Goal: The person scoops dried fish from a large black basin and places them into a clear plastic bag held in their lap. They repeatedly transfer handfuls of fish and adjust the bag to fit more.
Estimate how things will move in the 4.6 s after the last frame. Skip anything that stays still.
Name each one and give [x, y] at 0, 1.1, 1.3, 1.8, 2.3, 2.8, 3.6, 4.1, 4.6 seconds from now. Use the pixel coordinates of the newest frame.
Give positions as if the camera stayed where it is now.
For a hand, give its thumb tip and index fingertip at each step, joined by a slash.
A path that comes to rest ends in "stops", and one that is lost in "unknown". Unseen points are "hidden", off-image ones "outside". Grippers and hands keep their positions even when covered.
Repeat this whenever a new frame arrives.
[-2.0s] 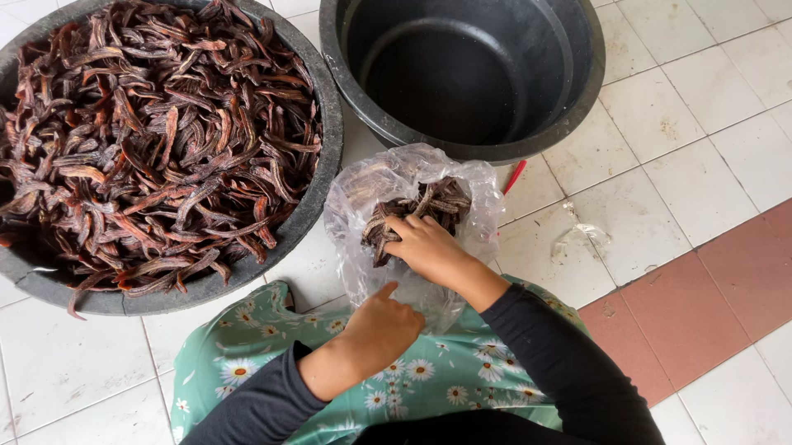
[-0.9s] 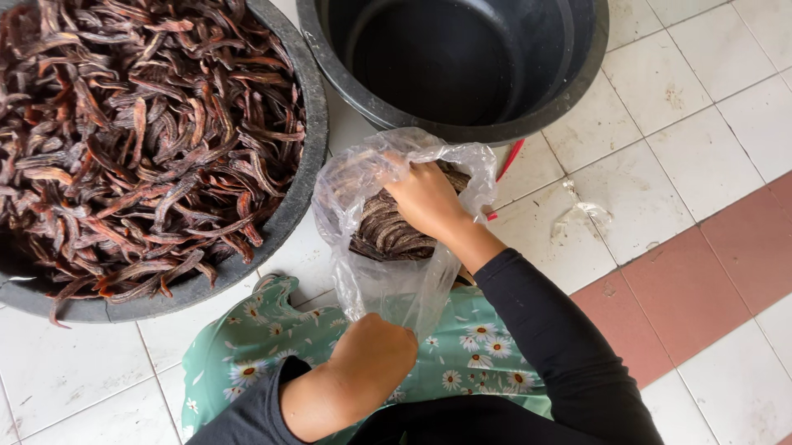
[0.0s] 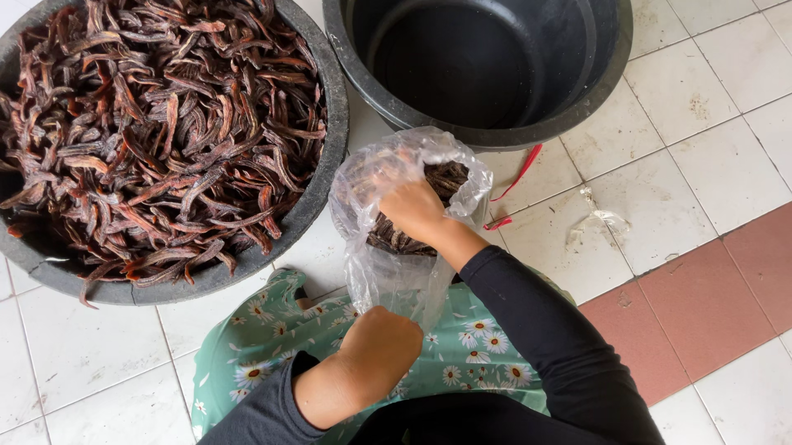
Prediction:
left hand: [392, 361]/[393, 353] [385, 358]/[393, 348] [384, 356]/[394, 345] [385, 356]/[393, 349] [390, 356]/[397, 345] [408, 363]/[394, 347] [428, 252]/[427, 220] [428, 250]/[429, 217] [421, 244]/[421, 220]
right hand: [394, 204]/[379, 205] [402, 221]/[404, 221] [394, 217]/[395, 222] [380, 235]/[386, 236] [412, 238]/[413, 235] [615, 176]/[605, 157] [604, 178]/[583, 155] [583, 164]/[583, 168] [567, 178]/[562, 159]

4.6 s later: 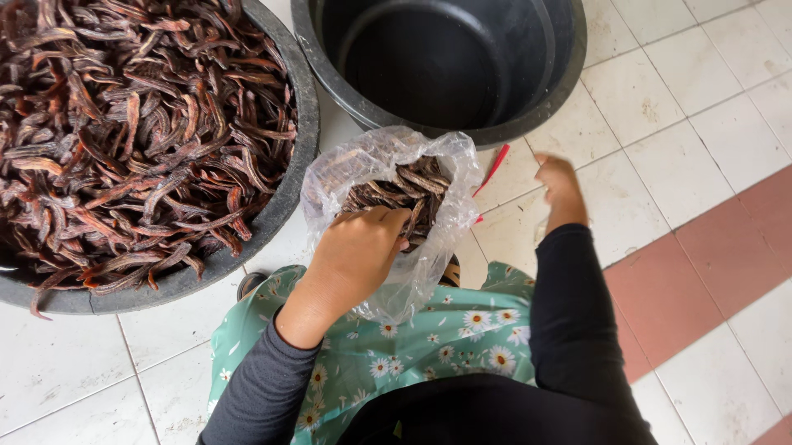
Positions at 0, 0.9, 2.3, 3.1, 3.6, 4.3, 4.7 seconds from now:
clear plastic bag of dried fish: [394, 216] [391, 210] [381, 220] [380, 216] [381, 219] [343, 261] [343, 261]
single dried fish strip: hidden hidden hidden hidden hidden [292, 145] [219, 138]
left hand: [403, 244]/[401, 220] [367, 221]/[383, 190] [314, 284]/[307, 288] [317, 286]/[310, 286] [323, 281]/[318, 279] [273, 178]/[289, 157] [195, 155]/[216, 169]
right hand: [540, 175]/[535, 157] [552, 140]/[512, 138] [357, 238]/[327, 219] [330, 240]/[328, 233] [319, 242]/[321, 241] [295, 148]/[298, 132] [265, 133]/[263, 124]

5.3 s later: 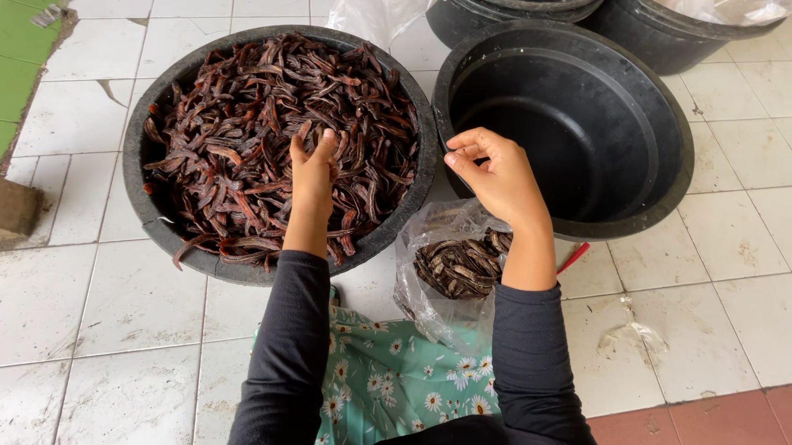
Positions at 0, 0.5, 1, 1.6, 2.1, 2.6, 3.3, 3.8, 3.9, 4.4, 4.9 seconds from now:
small bunch of dark dried fish: hidden hidden hidden hidden hidden [483, 223] [456, 207] [456, 208] [456, 208] [458, 206] [269, 117]
left hand: [328, 131]/[308, 124] [321, 140]/[298, 103] [467, 277]/[486, 272] [436, 255]/[444, 234] [428, 257]/[443, 234] [469, 242]/[479, 231] [468, 222]/[468, 213] [454, 201]/[462, 208] [450, 199]/[461, 205] [464, 210]/[475, 200] [282, 84]/[246, 119]
right hand: [447, 156]/[450, 144] [466, 239]/[464, 232] [422, 268]/[418, 261] [406, 265]/[404, 253] [458, 258]/[456, 251] [513, 227]/[521, 211] [499, 228]/[506, 213] [474, 241]/[479, 224] [475, 241]/[478, 224] [478, 238]/[484, 217] [536, 222]/[499, 220]

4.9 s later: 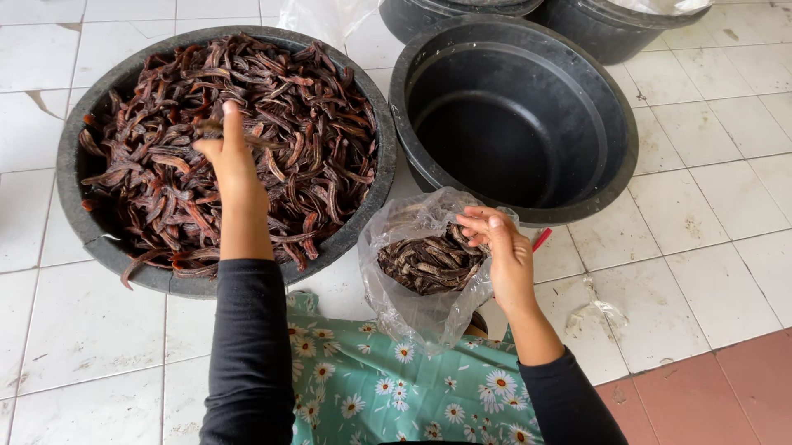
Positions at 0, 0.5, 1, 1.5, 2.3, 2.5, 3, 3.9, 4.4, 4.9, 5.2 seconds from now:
small bunch of orange-brown dried fish: hidden hidden hidden hidden hidden hidden hidden hidden [432, 241] [454, 226] [458, 222]
left hand: [230, 93]/[196, 131] [423, 252]/[417, 200] [389, 220]/[375, 192] [225, 182]/[195, 160] [208, 144]/[182, 100] [350, 172]/[342, 151] [351, 262]/[383, 216] [357, 260]/[389, 210] [421, 250]/[414, 227] [457, 251]/[457, 239] [438, 240]/[449, 228]
right hand: [497, 216]/[463, 217] [435, 257]/[433, 251] [435, 269]/[442, 264] [420, 277]/[421, 259] [419, 273]/[421, 262] [422, 269]/[415, 262] [381, 269]/[384, 271] [379, 253]/[365, 235] [449, 235]/[443, 238] [475, 251]/[465, 236] [484, 248]/[483, 234]

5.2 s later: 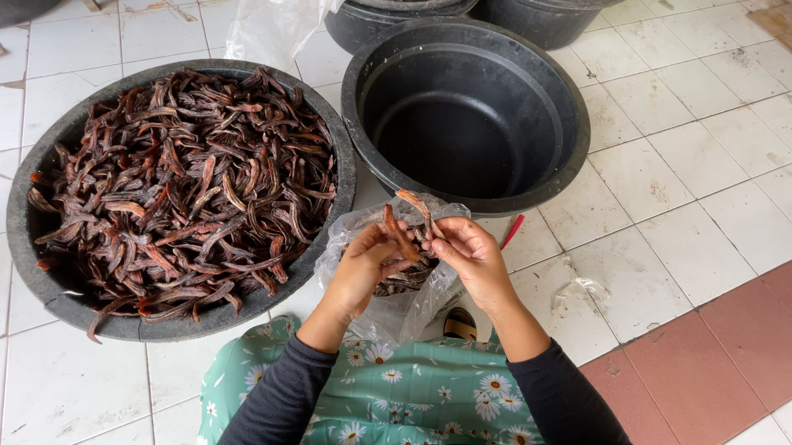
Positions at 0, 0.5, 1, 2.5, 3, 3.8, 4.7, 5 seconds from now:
clear plastic bag of dried fish: [396, 269] [396, 269] [396, 269] [405, 261] [402, 248] [412, 249] [407, 256] [399, 256]
small bunch of orange-brown dried fish: [408, 222] [393, 222] [387, 222] [204, 218] stops
left hand: [391, 243]/[401, 229] [401, 245]/[405, 227] [393, 237]/[390, 211] [354, 298]/[328, 227] [325, 278]/[343, 216] [338, 287]/[350, 224] [323, 289]/[336, 228] [331, 289]/[340, 230]
right hand: [435, 244]/[433, 230] [420, 238]/[416, 230] [415, 240]/[415, 226] [374, 306]/[364, 304] [361, 286]/[360, 285] [342, 291]/[340, 282] [380, 288]/[365, 284] [346, 261]/[337, 260]

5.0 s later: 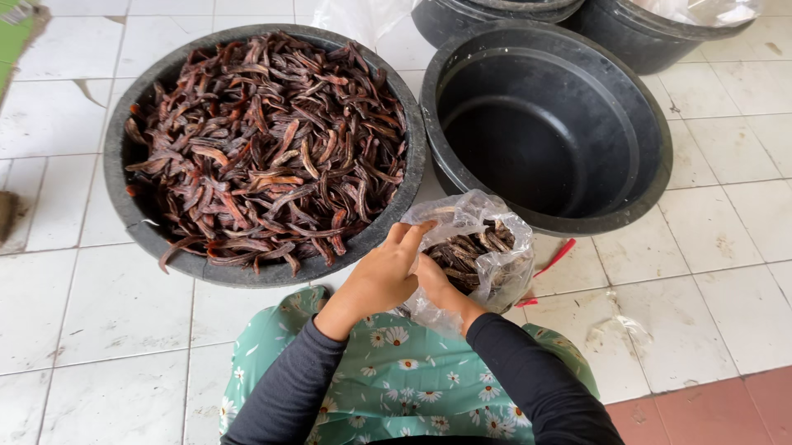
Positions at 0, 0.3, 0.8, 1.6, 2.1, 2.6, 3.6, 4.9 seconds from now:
small bunch of reddish dried fish: hidden hidden [466, 238] [477, 231] [477, 227] [467, 240] [428, 219] hidden
left hand: [406, 278]/[428, 222] [409, 273]/[431, 221] [445, 248]/[426, 198] [465, 230]/[469, 229] [475, 246]/[472, 226] [477, 251]/[472, 245] [443, 211]/[445, 219] [432, 283]/[422, 222]
right hand: [407, 252]/[395, 249] [401, 272]/[393, 265] [487, 238]/[484, 226] [497, 242]/[491, 235] [499, 239]/[494, 233] [491, 248]/[486, 235] [478, 255]/[480, 228] [445, 365]/[435, 351]

